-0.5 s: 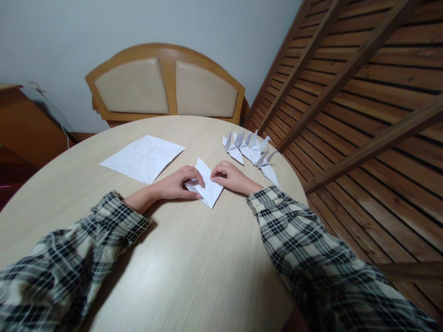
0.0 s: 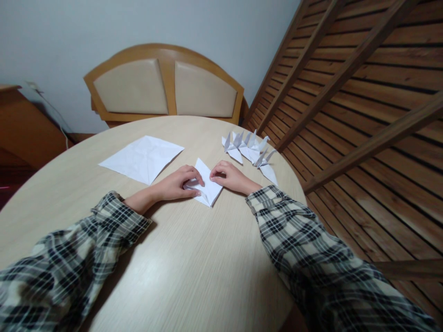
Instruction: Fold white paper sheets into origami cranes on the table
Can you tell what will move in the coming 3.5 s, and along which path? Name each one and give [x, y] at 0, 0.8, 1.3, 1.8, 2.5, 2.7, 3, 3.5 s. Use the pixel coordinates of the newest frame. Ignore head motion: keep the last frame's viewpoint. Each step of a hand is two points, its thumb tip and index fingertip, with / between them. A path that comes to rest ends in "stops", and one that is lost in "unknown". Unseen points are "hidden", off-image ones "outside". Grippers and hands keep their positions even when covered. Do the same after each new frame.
partly folded white origami paper: [206, 184] [207, 183] [204, 182] [201, 180] [201, 179] stops
left hand: [201, 194]/[203, 186] [201, 184]/[194, 184] [194, 182]/[196, 180] [194, 173]/[190, 177] [191, 174]/[189, 176] [189, 174]/[189, 176] [189, 174]/[187, 177] [191, 168]/[186, 176]
right hand: [211, 179]/[210, 179] [213, 169]/[209, 177] [213, 165]/[209, 176] [207, 174]/[212, 181] [211, 174]/[217, 179] [211, 173]/[219, 179] [212, 171]/[219, 178] [214, 169]/[221, 176]

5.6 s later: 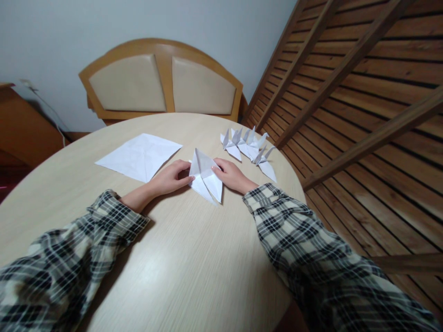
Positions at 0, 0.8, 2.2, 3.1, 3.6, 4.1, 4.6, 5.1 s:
left hand: [195, 178]/[191, 178] [197, 181]/[188, 179] [190, 175]/[196, 151] [191, 175]/[196, 152] [192, 175]/[196, 153] [192, 175]/[197, 153] [192, 176]/[202, 166] [192, 176]/[200, 172]
right hand: [212, 167]/[213, 172] [211, 167]/[211, 172] [211, 164]/[217, 172] [213, 170]/[205, 167] [211, 170]/[204, 167] [207, 170]/[204, 166] [206, 170]/[202, 163] [206, 175]/[202, 167]

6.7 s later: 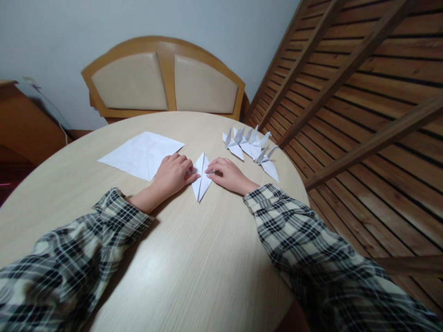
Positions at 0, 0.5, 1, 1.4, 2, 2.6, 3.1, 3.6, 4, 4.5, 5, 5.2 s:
left hand: [198, 176]/[190, 171] [198, 176]/[190, 172] [199, 176]/[199, 172] [198, 176]/[203, 173] [189, 165]/[195, 162] [207, 186]/[208, 172] [199, 175]/[202, 171] [196, 177]/[203, 169] [196, 176]/[202, 168] [196, 175]/[202, 168] [195, 171]/[203, 169] [198, 172]/[203, 169]
right hand: [208, 176]/[206, 175] [209, 176]/[207, 174] [211, 174]/[208, 174] [208, 173]/[202, 167] [213, 171]/[209, 164] [214, 170]/[209, 163] [214, 172]/[207, 169] [213, 176]/[204, 170] [209, 178]/[201, 176] [206, 179]/[204, 179] [207, 174]/[209, 177] [208, 173]/[210, 176]

